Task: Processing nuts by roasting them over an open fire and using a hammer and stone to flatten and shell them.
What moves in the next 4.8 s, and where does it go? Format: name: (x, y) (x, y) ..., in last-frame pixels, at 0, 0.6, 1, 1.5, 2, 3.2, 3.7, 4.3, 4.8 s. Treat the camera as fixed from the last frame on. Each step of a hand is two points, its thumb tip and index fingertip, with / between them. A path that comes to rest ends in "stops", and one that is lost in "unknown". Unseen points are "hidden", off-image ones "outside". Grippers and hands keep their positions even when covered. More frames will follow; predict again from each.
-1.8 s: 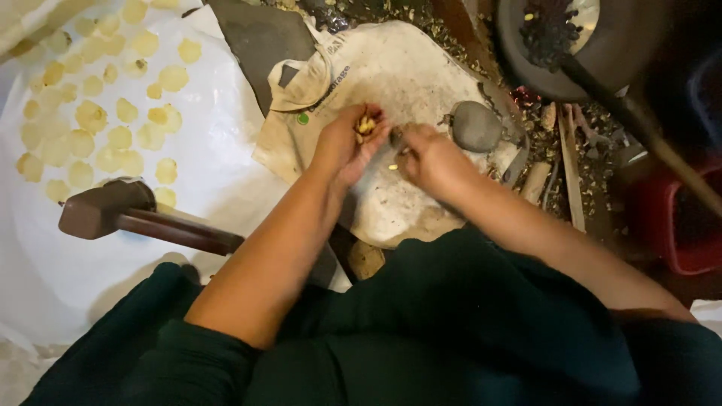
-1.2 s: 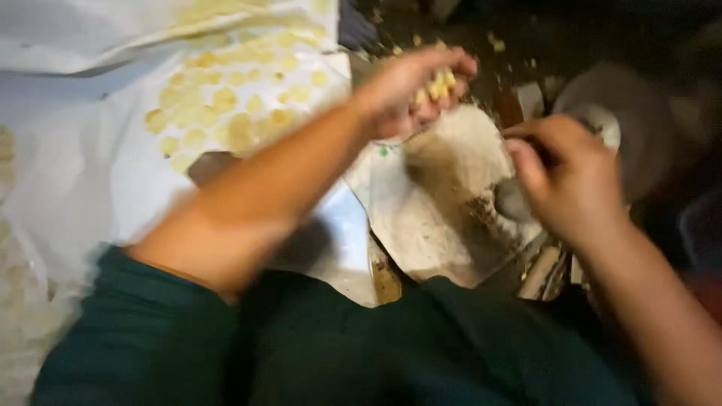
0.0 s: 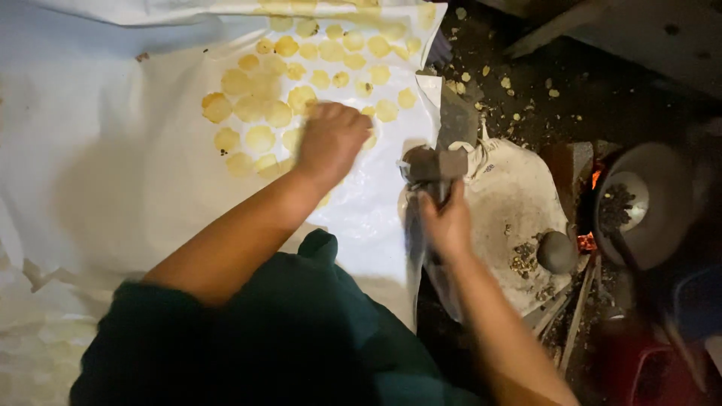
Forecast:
heavy hammer with dark wooden handle: (438, 180) (441, 132) (437, 133) (428, 141) (430, 145) (446, 156) (433, 161) (420, 187) (422, 165)
left hand: (372, 133)/(371, 125) (355, 131)/(358, 112) (353, 134)/(357, 122) (361, 128)/(375, 96) (351, 158)/(342, 135) (368, 172)/(371, 155) (365, 183)/(377, 168) (357, 149)/(359, 119) (335, 137)/(341, 129)
right hand: (428, 192)/(457, 166) (426, 139)/(450, 133) (426, 142)/(452, 130) (422, 159)/(443, 145) (419, 159)/(440, 147) (432, 166)/(455, 156) (425, 166)/(445, 155) (410, 192)/(438, 176) (412, 171)/(440, 154)

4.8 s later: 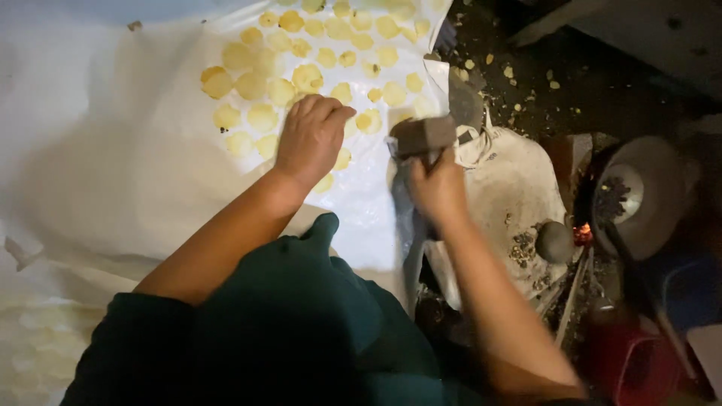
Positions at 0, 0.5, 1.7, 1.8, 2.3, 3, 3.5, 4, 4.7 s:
heavy hammer with dark wooden handle: (426, 150) (446, 140) (443, 121) (470, 122) (393, 129) (418, 211) (417, 211) (456, 193) (460, 158)
left hand: (340, 118)/(347, 111) (374, 144)/(374, 137) (346, 142)/(343, 135) (340, 143)/(346, 136) (311, 108)/(322, 80) (318, 117)/(318, 104) (327, 100)/(324, 89) (391, 148)/(395, 144) (313, 110)/(316, 98)
right hand: (415, 157)/(443, 140) (434, 153)/(450, 141) (422, 139)/(436, 129) (440, 139)/(440, 136) (378, 144)/(401, 135) (406, 224)/(423, 212) (405, 225)/(421, 216) (444, 203)/(456, 201) (444, 172)/(463, 161)

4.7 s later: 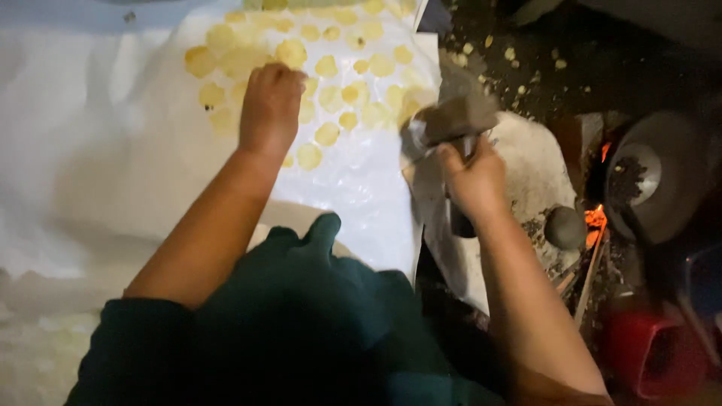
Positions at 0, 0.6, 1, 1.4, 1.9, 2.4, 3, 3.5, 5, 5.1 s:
heavy hammer with dark wooden handle: (457, 135) (497, 144) (416, 166) (422, 155) (495, 146) (428, 121) (383, 146) (387, 134) (406, 186) (406, 186)
left hand: (300, 87)/(303, 74) (389, 151)/(399, 129) (312, 90)/(316, 66) (292, 88)/(299, 73) (363, 145)/(376, 112) (330, 97)/(320, 48) (333, 104)/(327, 52) (332, 101)/(329, 51) (472, 186)/(523, 154) (488, 204)/(525, 187)
right hand: (440, 150)/(460, 140) (471, 160)/(477, 165) (407, 177)/(435, 157) (420, 171)/(437, 156) (453, 167)/(459, 151) (408, 149)/(432, 134) (383, 161)/(410, 140) (385, 151)/(409, 143) (499, 228)/(510, 204) (506, 243)/(513, 226)

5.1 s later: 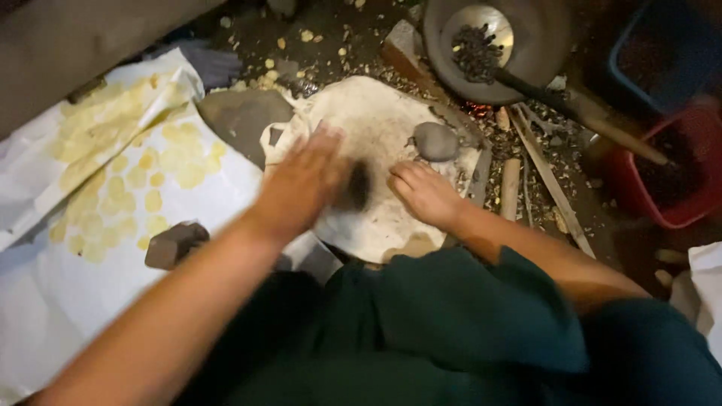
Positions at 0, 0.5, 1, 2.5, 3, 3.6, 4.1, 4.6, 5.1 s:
round grey stone: (435, 141) (435, 141) (435, 141) (435, 141) (435, 141) (435, 141) (442, 150) (449, 159) (424, 173)
long-handled perforated metal ladle: (541, 99) (540, 94) (559, 88) (539, 95) stops
handful of dark roasted nuts: hidden hidden hidden hidden (473, 33) (497, 41) (386, 174) (407, 174) (403, 165)
left hand: (330, 187)/(344, 153) (398, 177)/(379, 139) (395, 175)/(378, 139) (397, 175)/(380, 142) (393, 175)/(377, 142) (398, 178)/(379, 140) (397, 188)/(377, 149) (404, 179)/(403, 163) (401, 172)/(400, 160)
right hand: (400, 190)/(391, 174) (611, 111)/(634, 97) (619, 128)/(620, 113) (582, 111)/(582, 96) (466, 46)/(488, 28) (495, 26)/(488, 35) (399, 163)/(393, 152) (444, 168)/(449, 139) (417, 189)/(418, 160)

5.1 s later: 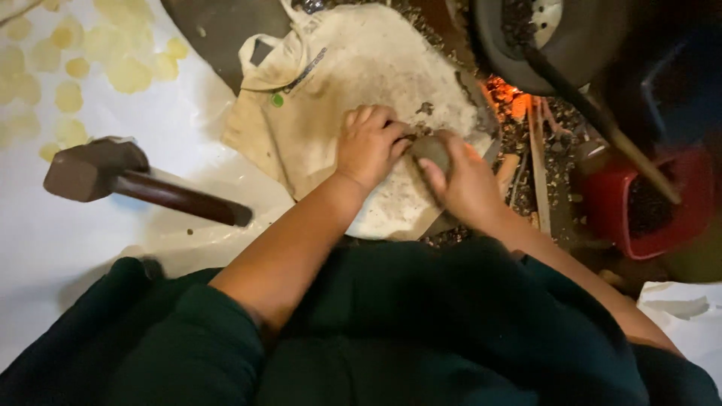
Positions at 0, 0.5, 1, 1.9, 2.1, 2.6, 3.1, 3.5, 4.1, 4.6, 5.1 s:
round grey stone: (430, 155) (434, 152) (428, 132) (410, 136) (413, 119) (401, 118) (397, 113) (416, 117) (390, 119) (401, 134) (402, 99)
handful of dark roasted nuts: (406, 138) (380, 131) (380, 121) (381, 123) (383, 122) (376, 119) (376, 122) (373, 119) (382, 135) (390, 149) (390, 149)
left hand: (402, 145)/(405, 131) (384, 140)/(387, 123) (383, 133)/(384, 122) (380, 130)/(382, 119) (384, 137)/(382, 118) (376, 130)/(375, 116) (378, 138)/(377, 115) (370, 132)/(374, 118) (363, 137)/(363, 113) (376, 130)/(376, 116) (360, 142)/(367, 121)
right hand: (417, 170)/(427, 138) (424, 164)/(439, 137) (422, 139)/(440, 116) (406, 144)/(419, 114) (404, 136)/(420, 104) (399, 133)/(415, 103) (400, 128)/(415, 92) (408, 121)/(430, 99) (390, 138)/(396, 102) (399, 145)/(408, 115) (395, 122)/(407, 92)

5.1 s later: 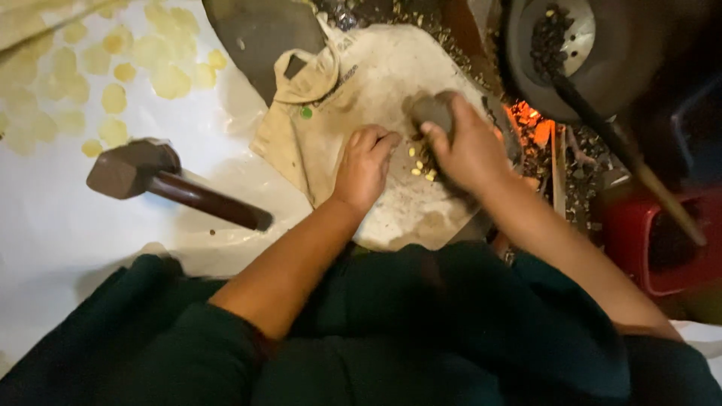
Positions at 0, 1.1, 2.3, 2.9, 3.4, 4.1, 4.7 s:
round grey stone: (432, 114) (443, 142) (418, 132) (432, 133) (425, 118) (434, 108) (434, 108)
long flat firewood stick: (560, 174) (560, 174) (560, 174) (560, 174) (560, 174) (560, 174) (674, 265)
left hand: (387, 153)/(396, 133) (410, 145)/(404, 134) (378, 152)/(386, 132) (396, 142)/(391, 116) (407, 159)/(387, 113) stops
right hand: (424, 135)/(438, 107) (432, 158)/(441, 130) (415, 151)/(428, 118) (426, 143)/(447, 117) (417, 128)/(437, 100) (506, 154)/(512, 146) (553, 207)/(573, 189)

